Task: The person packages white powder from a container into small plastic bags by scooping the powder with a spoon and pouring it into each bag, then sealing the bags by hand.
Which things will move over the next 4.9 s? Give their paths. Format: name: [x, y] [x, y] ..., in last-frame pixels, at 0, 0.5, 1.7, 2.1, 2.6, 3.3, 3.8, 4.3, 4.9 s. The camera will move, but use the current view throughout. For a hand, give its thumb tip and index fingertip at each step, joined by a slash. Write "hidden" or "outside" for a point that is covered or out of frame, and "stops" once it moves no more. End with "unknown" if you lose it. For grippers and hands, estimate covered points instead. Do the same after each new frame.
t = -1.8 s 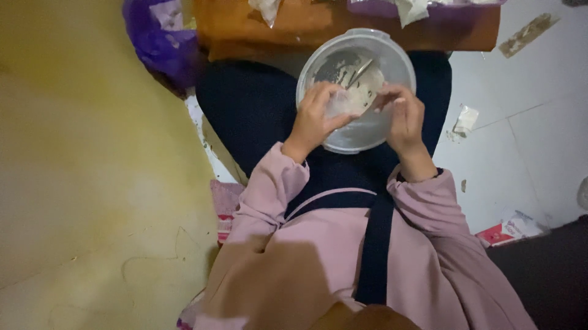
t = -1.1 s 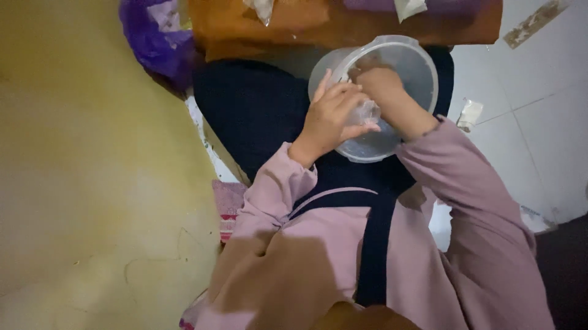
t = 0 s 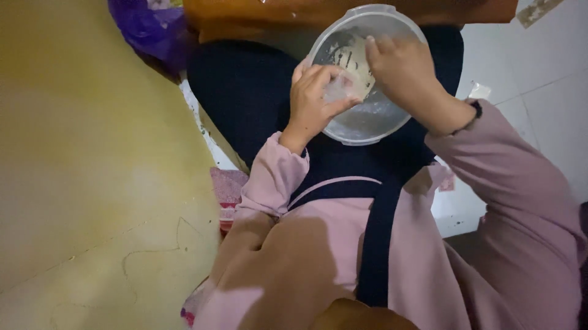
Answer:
metal spoon: hidden hidden [363, 80] [406, 60] [413, 58] [371, 92] [421, 53] [371, 59] [356, 85]
small clear plastic bag: [341, 88] [335, 89] [330, 92] [332, 88] [334, 87] [329, 86] [329, 84] [334, 94] [333, 94]
left hand: [360, 101]/[344, 85] [356, 102]/[341, 85] [351, 106]/[337, 85] [350, 101]/[335, 81] [352, 100]/[333, 78] [350, 94]/[332, 75] [350, 99]/[332, 78] [348, 106]/[333, 84] [348, 102]/[331, 84]
right hand: [379, 53]/[373, 35] [385, 74]/[385, 69] [379, 79]/[376, 71] [443, 46]/[448, 37] [468, 38]/[475, 29] [392, 92]/[392, 104] [463, 58]/[469, 67] [383, 60]/[379, 51] [365, 87]/[360, 84]

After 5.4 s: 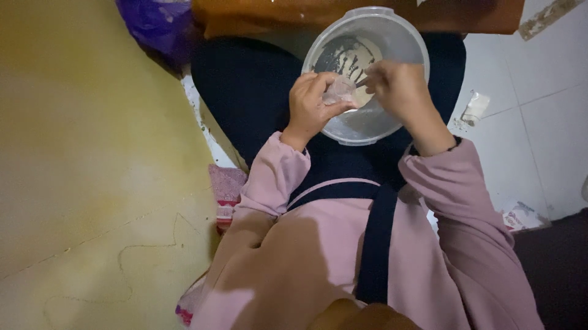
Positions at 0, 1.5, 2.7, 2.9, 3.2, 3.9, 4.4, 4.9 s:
metal spoon: [365, 81] [438, 59] [417, 67] [396, 66] [358, 74] [368, 75] [377, 75] [433, 67]
right hand: [375, 80]/[370, 73] [486, 45]/[487, 43] [455, 76]/[456, 80] [416, 70]/[407, 69] [364, 80]/[358, 78] [365, 94]/[362, 88] [408, 70]/[405, 61] [477, 63]/[479, 55]

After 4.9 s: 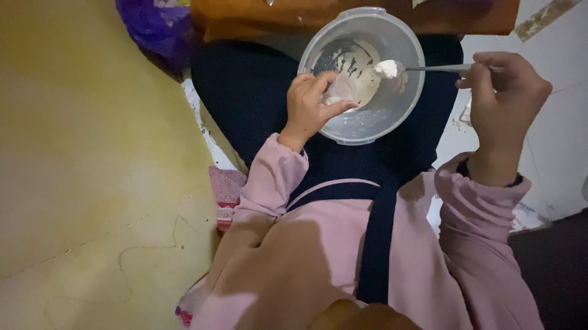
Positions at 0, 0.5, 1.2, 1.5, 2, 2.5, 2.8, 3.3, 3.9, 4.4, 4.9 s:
metal spoon: [432, 69] [435, 67] [410, 81] [379, 98] [400, 74] [371, 71] hidden hidden hidden [378, 75] [424, 71]
right hand: [476, 65]/[477, 57] [476, 57]/[477, 54] [463, 70]/[461, 67] [406, 100]/[405, 106] [429, 78]/[423, 68] [382, 76]/[375, 73] [364, 91]/[362, 96] [363, 108]/[362, 110] [367, 100]/[362, 95] [404, 73]/[402, 66] [461, 64]/[462, 59]

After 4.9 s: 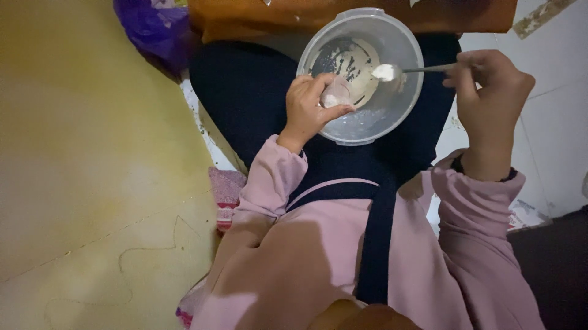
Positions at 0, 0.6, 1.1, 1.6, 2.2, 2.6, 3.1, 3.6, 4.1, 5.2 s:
metal spoon: [423, 70] [428, 68] [428, 68] [418, 75] [371, 100] [413, 80] [369, 72] hidden hidden [391, 66]
right hand: [460, 62]/[461, 57] [463, 56]/[463, 57] [473, 59]/[473, 53] [472, 61]/[475, 58] [399, 99]/[398, 103] [448, 80]/[451, 88] [371, 76]/[367, 75] [361, 104]/[362, 107] [378, 95]/[374, 91] [426, 62]/[424, 56]

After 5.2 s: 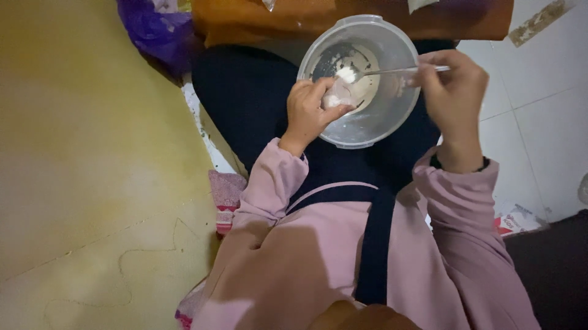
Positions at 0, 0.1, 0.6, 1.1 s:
metal spoon: [390, 71] [405, 69] [429, 77] [430, 76]
right hand: [425, 67]/[423, 61] [441, 63]/[441, 56] [463, 69]/[465, 61] [468, 66]/[469, 63]

